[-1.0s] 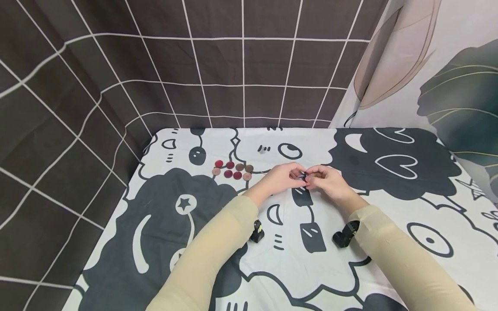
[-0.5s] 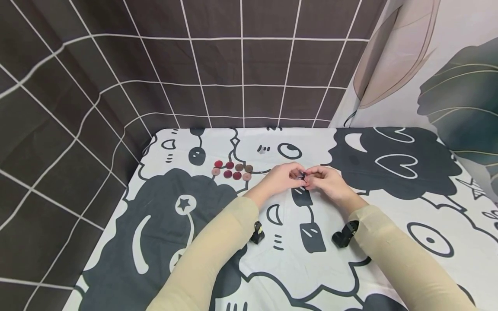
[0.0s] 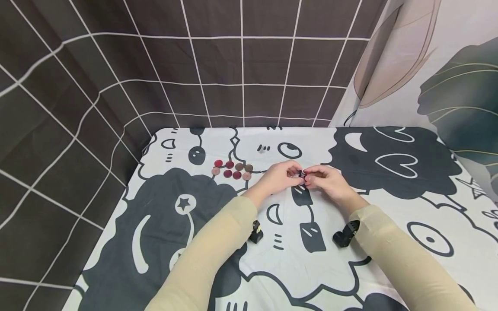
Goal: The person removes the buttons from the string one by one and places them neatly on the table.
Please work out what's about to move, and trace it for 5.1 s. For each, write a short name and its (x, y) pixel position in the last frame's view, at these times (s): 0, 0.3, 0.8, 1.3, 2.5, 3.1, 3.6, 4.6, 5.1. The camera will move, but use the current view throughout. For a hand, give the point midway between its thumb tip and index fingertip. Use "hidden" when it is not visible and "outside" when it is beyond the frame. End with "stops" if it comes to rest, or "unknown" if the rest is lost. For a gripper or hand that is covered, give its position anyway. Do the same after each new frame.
dark gray button: (300, 174) (298, 173) (292, 172) (286, 170) (273, 167) (266, 167) (261, 170) (252, 169) (245, 167)
thin white string: hidden (302, 178) (300, 177) (297, 176) (291, 172) (289, 170) (287, 171) (284, 171) (283, 174)
left hand: (307, 176) (304, 175) (297, 173) (291, 171) (279, 169) (272, 169) (268, 171) (257, 169) (250, 169)

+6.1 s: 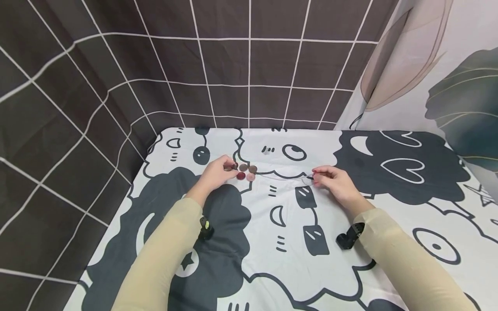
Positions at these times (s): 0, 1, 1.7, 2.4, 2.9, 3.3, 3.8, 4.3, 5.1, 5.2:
dark gray button: (233, 168) (220, 169) (213, 174) (214, 177) (216, 179) hidden hidden hidden hidden hidden
left hand: (239, 169) (224, 170) (217, 174) (218, 178) (220, 179) (221, 174) (230, 167) (237, 167) (246, 168) (246, 168)

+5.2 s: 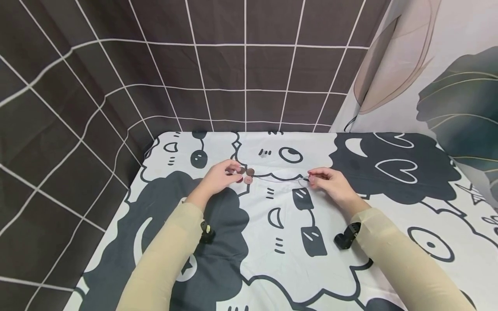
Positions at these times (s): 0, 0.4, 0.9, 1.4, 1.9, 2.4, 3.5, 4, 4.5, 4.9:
red button: (310, 176) (309, 176) (310, 176) (309, 177) (308, 177) (305, 177) (304, 179) (303, 180) stops
thin white string: (281, 181) (281, 181) (282, 181) (282, 181) (282, 181) (289, 182) (297, 182) stops
left hand: (244, 171) (249, 171) (253, 171) (261, 172) (270, 173) (279, 173) (296, 178) (303, 180) stops
right hand: (313, 176) (312, 176) (312, 177) (311, 178) (311, 179) (308, 179) (308, 179) (306, 181) stops

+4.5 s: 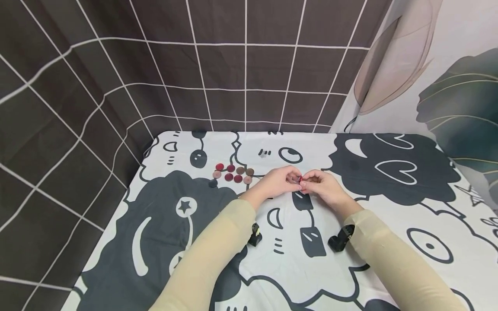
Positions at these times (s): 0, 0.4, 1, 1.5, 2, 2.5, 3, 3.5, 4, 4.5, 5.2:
red button: (300, 180) (299, 180) (295, 180) (291, 177) (284, 175) (278, 174) (271, 169) (265, 168) (261, 172) (256, 172) (251, 172)
thin white string: (299, 182) (299, 183) (300, 183) (298, 181) (295, 180) (292, 180) (289, 175) (287, 173) (285, 177) (283, 178) (281, 176)
left hand: (305, 181) (305, 182) (300, 180) (297, 179) (290, 176) (284, 175) (276, 170) (271, 169) (266, 172) (261, 172) (256, 173)

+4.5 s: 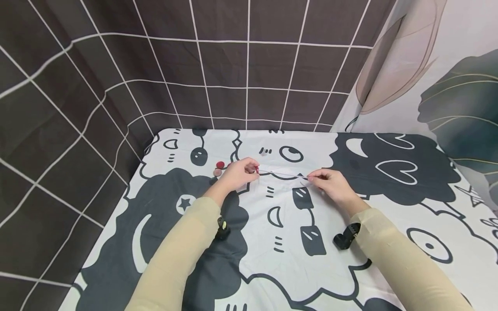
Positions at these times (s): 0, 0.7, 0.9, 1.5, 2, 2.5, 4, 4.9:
red button: (257, 170) (252, 170) (251, 170) (245, 172) (236, 174) (228, 175) (227, 182) (226, 182)
left hand: (262, 171) (256, 171) (254, 171) (249, 173) (240, 174) (233, 177) (229, 185) (229, 183)

